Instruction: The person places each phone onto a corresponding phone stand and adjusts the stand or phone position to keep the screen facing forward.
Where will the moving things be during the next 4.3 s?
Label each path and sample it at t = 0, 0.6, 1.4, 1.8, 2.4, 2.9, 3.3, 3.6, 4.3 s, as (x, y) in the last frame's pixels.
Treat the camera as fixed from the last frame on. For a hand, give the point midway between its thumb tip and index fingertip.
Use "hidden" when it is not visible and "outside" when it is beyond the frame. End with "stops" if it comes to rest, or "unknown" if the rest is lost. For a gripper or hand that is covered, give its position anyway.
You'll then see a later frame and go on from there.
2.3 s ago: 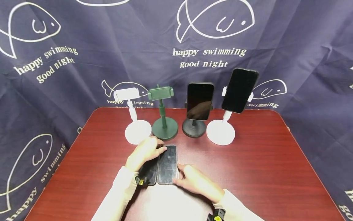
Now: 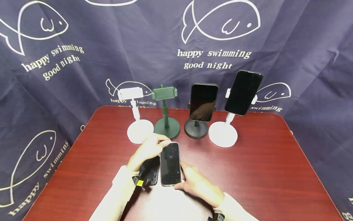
phone in pale lilac case: (170, 164) (172, 160) (174, 153) (176, 150) (179, 144) (187, 135) (190, 134) (189, 135) (193, 134)
left hand: (174, 144) (174, 139) (174, 133) (175, 132) (180, 135) (185, 142) (187, 143) stops
right hand: (177, 177) (181, 173) (182, 163) (184, 159) (188, 154) (196, 149) (196, 146) (197, 148) (201, 145)

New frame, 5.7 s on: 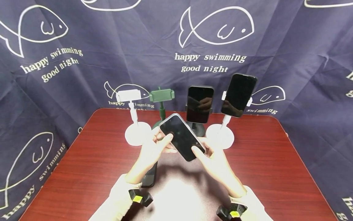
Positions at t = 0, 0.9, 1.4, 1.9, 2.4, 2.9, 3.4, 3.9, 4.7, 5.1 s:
phone in pale lilac case: (182, 137) (178, 141) (175, 137) (178, 127) (174, 114) (174, 106) (172, 102) (167, 99) (164, 95) (162, 95)
left hand: (176, 134) (172, 139) (170, 131) (165, 120) (153, 113) (152, 103) (156, 96) (156, 92) stops
right hand: (195, 146) (187, 156) (184, 150) (187, 141) (182, 129) (180, 119) (178, 116) (174, 113) (171, 108) (169, 108)

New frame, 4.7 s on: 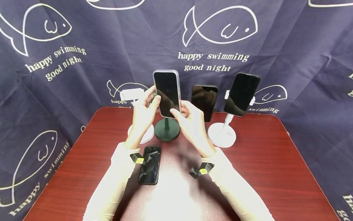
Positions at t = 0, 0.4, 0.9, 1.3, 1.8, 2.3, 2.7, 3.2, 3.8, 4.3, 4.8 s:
right hand: (175, 107) (173, 107) (169, 108) (170, 106) (176, 101) (177, 99) (177, 99) (178, 97) (179, 99) stops

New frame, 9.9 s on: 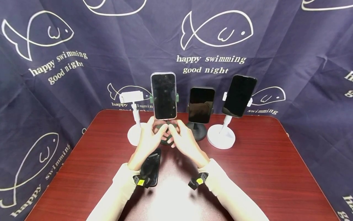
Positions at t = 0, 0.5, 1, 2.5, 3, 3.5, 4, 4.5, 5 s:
left hand: (169, 124) (162, 131) (144, 124) (125, 102) (125, 106) (123, 104) (124, 106) (128, 114) (133, 123)
right hand: (172, 125) (168, 143) (159, 143) (148, 147) (149, 148) (149, 147) (150, 148) (150, 150) (152, 154)

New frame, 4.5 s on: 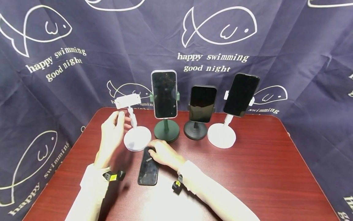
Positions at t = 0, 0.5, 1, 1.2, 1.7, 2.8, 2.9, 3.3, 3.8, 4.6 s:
left hand: (128, 113) (133, 121) (139, 132) (143, 135) (151, 140) (153, 149) (153, 150) (154, 152) stops
right hand: (150, 149) (152, 153) (154, 158) (157, 158) (162, 168) (160, 182) (158, 182) (157, 180) (158, 179) (158, 184)

